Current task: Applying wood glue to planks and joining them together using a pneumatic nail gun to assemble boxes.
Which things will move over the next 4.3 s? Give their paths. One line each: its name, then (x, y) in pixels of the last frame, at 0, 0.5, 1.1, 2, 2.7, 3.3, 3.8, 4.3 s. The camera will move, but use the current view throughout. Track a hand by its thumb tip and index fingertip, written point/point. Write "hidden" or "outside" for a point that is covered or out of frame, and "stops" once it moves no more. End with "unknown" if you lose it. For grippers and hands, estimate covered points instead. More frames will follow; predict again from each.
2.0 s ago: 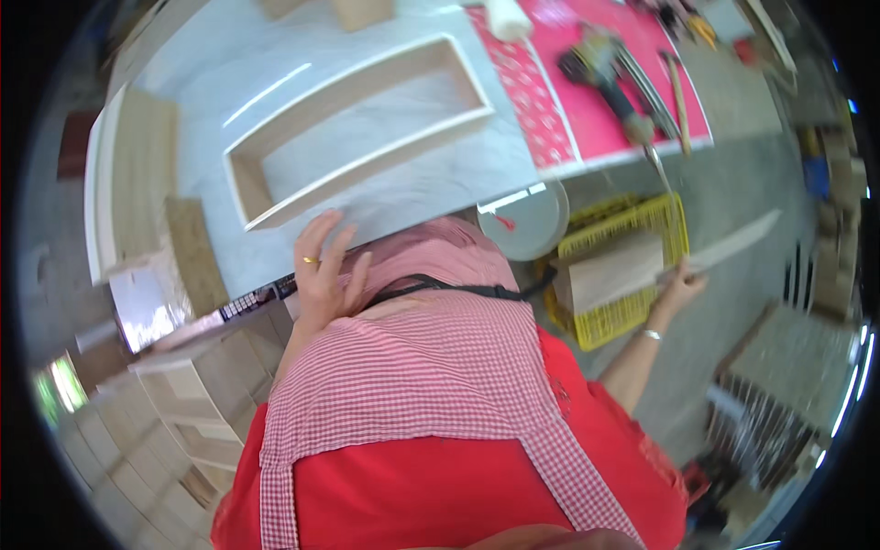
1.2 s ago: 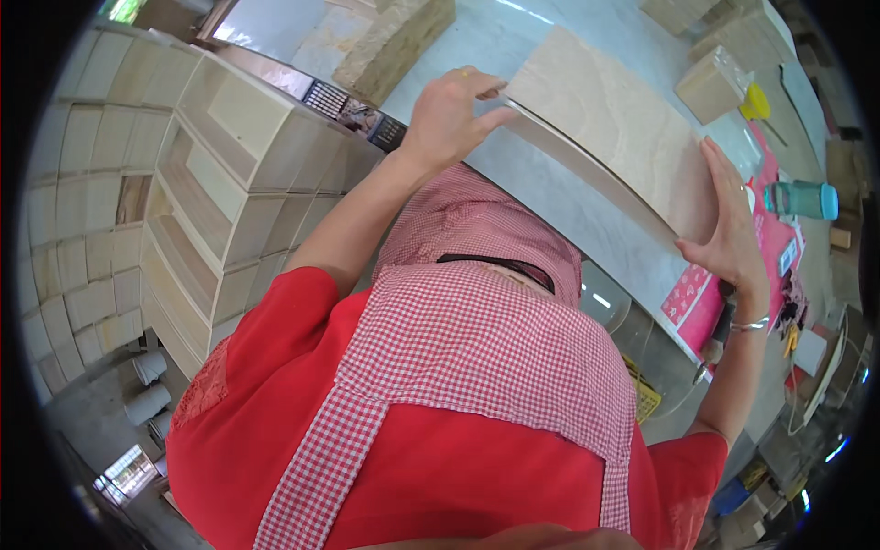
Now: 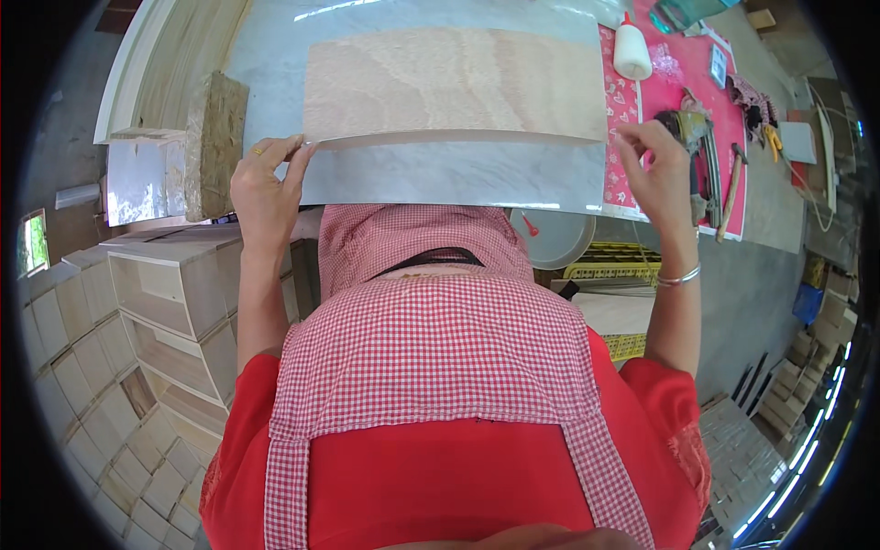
rectangular wooden box frame: (454, 110) (454, 106) (464, 104) (437, 97) (436, 99) (437, 108) (435, 108) (415, 112)
thin plywood base panel: (454, 82) (456, 83) (463, 80) (432, 73) (431, 78) (433, 84) (431, 88) (412, 94)
pneumatic nail gun: (692, 151) (692, 151) (686, 140) (677, 185) (659, 174) (576, 159) (557, 147) (550, 142)
left hand: (309, 147)/(299, 139) (306, 150)/(297, 143) (425, 130)/(401, 79) (545, 114)/(538, 59) (550, 126)/(539, 66) (374, 137)/(356, 74) (391, 137)/(368, 66) (379, 145)/(352, 79)
right hand: (618, 136)/(621, 124) (606, 145)/(610, 142) (675, 167)/(696, 151) (680, 203)/(688, 207) (664, 200)/(674, 203) (622, 180)/(636, 179) (611, 176)/(628, 179) (606, 179)/(624, 176)

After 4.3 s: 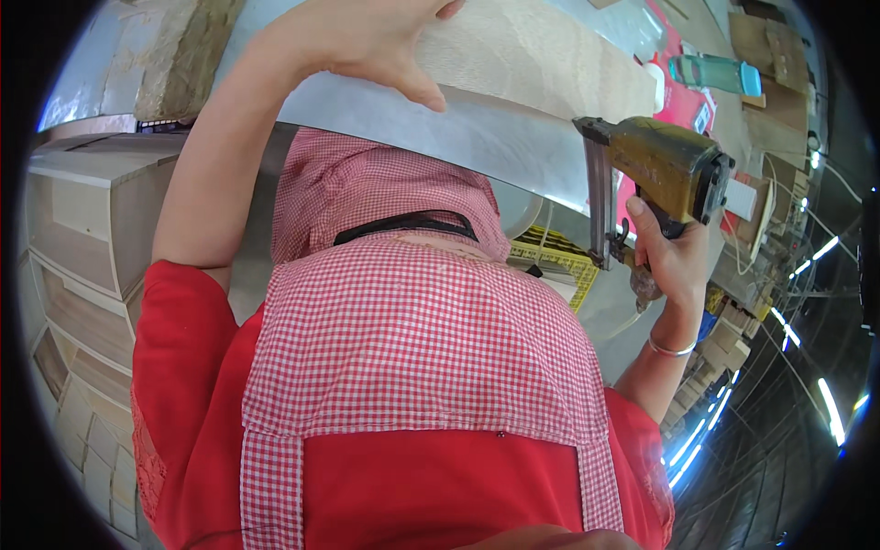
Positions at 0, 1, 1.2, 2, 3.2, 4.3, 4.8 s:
rectangular wooden box frame: (514, 71) (491, 45) (506, 32) outside (489, 41) (520, 70) (524, 73)
thin plywood base panel: (520, 52) (495, 28) (512, 20) outside (509, 32) (521, 61) (525, 65)
pneumatic nail gun: (657, 176) (544, 130) (546, 123) (644, 189) (628, 152) (691, 192) (685, 189)
left hand: (439, 82)/(459, 1) (421, 71)/(432, 4) (416, 71)/outside outside outside (485, 82)/(489, 11) (479, 96)/(483, 20)
right hand: (633, 198)/(640, 198) (533, 175)/(545, 155) (527, 175)/(544, 158) (624, 225)/(647, 196) (608, 192)/(622, 170) (667, 208)/(671, 209) (662, 208)/(666, 205)

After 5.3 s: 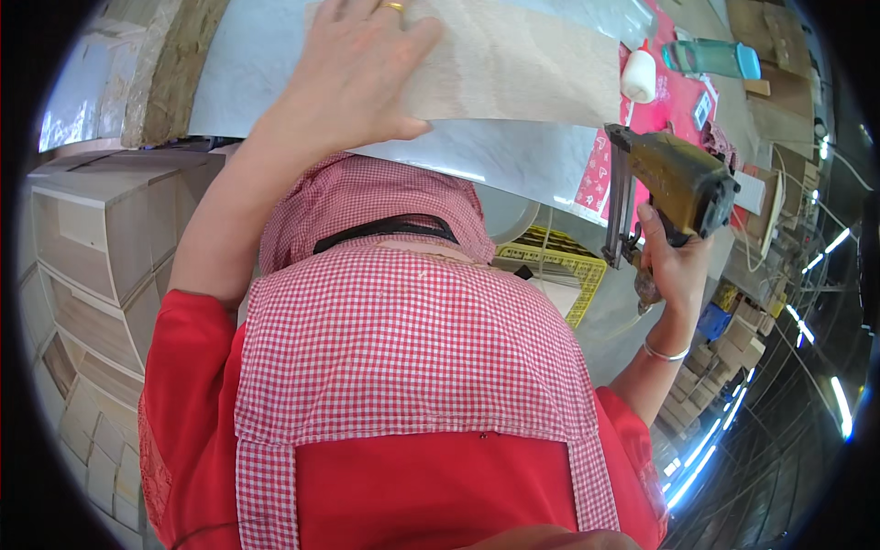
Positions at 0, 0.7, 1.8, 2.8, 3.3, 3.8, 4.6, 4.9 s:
rectangular wooden box frame: (478, 69) (493, 75) (488, 72) (463, 48) (463, 51) (411, 52) outside outside
thin plywood base panel: (478, 60) (495, 66) (495, 54) (465, 24) (469, 24) (386, 13) (322, 6) (322, 6)
pneumatic nail gun: (670, 186) (639, 172) (530, 174) (497, 72) (524, 76) (701, 188) (662, 204) (662, 204)
crumpled pinkish rag: hidden hidden hidden hidden hidden (664, 154) (645, 147) (690, 103)
left hand: (441, 111)/(434, 28) (461, 81)/(457, 20) (393, 139)/(372, 11) (401, 135)/(344, 10) (394, 135)/(339, 12) (216, 96)/(283, 82) (203, 138)/(228, 146) (185, 144)/(205, 146)
right hand: (642, 206)/(652, 200) (609, 211)/(625, 189) (490, 232)/(514, 192) (469, 135)/(498, 115) (499, 137)/(521, 121) (670, 203)/(692, 197) (652, 139)/(662, 131) (690, 112)/(701, 115)

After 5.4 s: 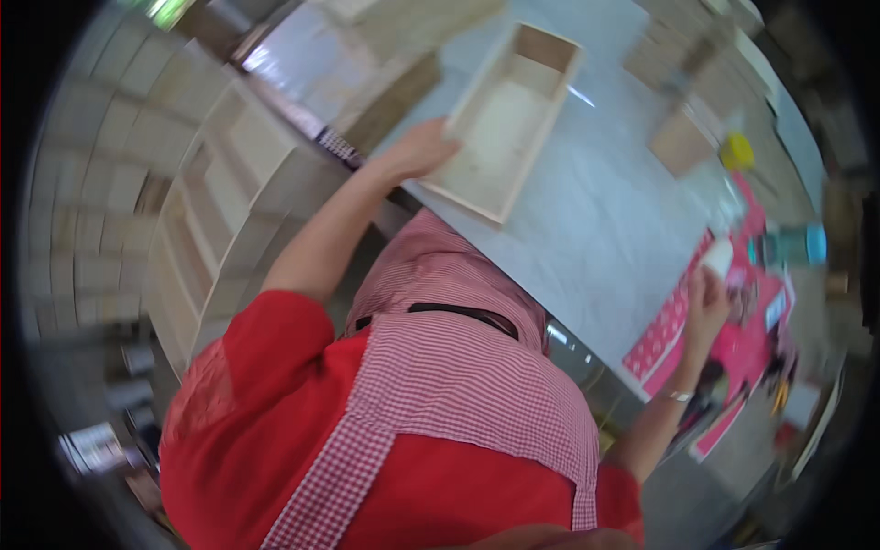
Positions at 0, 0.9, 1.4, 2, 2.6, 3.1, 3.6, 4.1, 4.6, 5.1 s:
rectangular wooden box frame: (503, 124) (145, 324) (172, 402) (184, 377) hidden hidden hidden hidden hidden hidden
thin plywood base panel: (499, 137) (144, 323) (171, 398) hidden hidden hidden hidden hidden hidden hidden
long wooden plank: hidden hidden hidden hidden hidden hidden outside outside (444, 127) (447, 125)
short wooden end piece: (681, 144) (681, 144) (681, 144) (681, 144) (681, 144) (685, 135) (710, 168) (675, 238) (611, 243) (598, 246)
left hand: (459, 145)/(459, 132) (158, 345)/(146, 328) (178, 420)/(177, 414) (180, 388)/(186, 384) (246, 390)/(255, 385) (332, 237)/(346, 264) outside outside (442, 105)/(451, 85) (483, 145)/(474, 106)
right hand: (698, 275)/(699, 268) (372, 240)/(347, 189) (400, 211)/(391, 182) (390, 241)/(381, 209) (501, 217)/(513, 187) (663, 138)/(714, 166) (682, 158)/(733, 184) (640, 235)/(698, 233) (581, 257)/(637, 218) (568, 261)/(625, 219)

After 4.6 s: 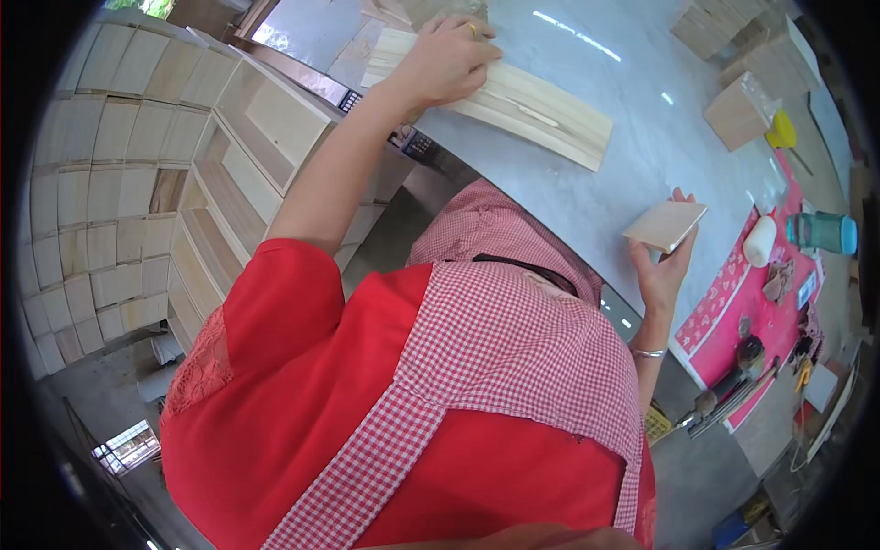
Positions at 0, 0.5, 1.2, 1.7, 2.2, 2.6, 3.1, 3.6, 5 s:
long wooden plank: (492, 96) (494, 94) (498, 114) (496, 109) (501, 112) (505, 111) (514, 111) (552, 122) (548, 122)
short wooden end piece: (665, 225) (651, 227) (658, 214) (657, 217) (655, 214) (657, 215) (668, 207) (661, 205) (686, 217)
left hand: (489, 72)/(497, 51) (535, 117)/(522, 74) (501, 167)/(513, 153) (589, 197)/(611, 138) (588, 199)/(622, 145) (588, 196)/(625, 146) (589, 204)/(632, 147) (605, 214)/(656, 155) (605, 213)/(651, 153)
right hand: (635, 237)/(689, 199) (622, 240)/(677, 200) (626, 234)/(677, 193) (624, 236)/(673, 193) (625, 236)/(672, 191) (624, 236)/(673, 191) (617, 229)/(661, 177) (599, 217)/(639, 160) (584, 254)/(636, 201)

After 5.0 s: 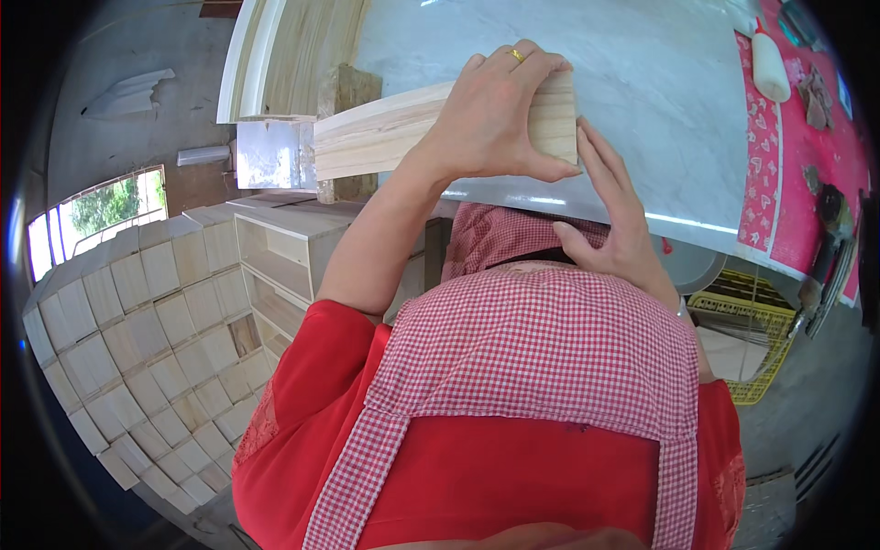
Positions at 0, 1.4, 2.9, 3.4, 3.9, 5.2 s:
pneumatic nail gun: (829, 234) (831, 196) (698, 74) (667, 43) (785, 114) (799, 238)
crumpled pinkish rag: (814, 99) (814, 99) hidden hidden hidden (657, 90)
long wooden plank: (443, 126) (445, 114) (452, 114) (451, 115) (440, 121) (243, 184)
short wooden end piece: (576, 135) hidden hidden hidden (576, 156) (340, 154)
left hand: (564, 163)/(563, 69) (582, 152)/(572, 59) (594, 150)/(570, 64) (592, 154)/(570, 71) (552, 133)/(511, 59) (157, 198)/(147, 187)
right hand: (569, 219)/(580, 130) (820, 247)/(825, 229) (718, 133)/(714, 78) (700, 102)/(698, 48) (787, 171)/(795, 139) (661, 131)/(648, 95)

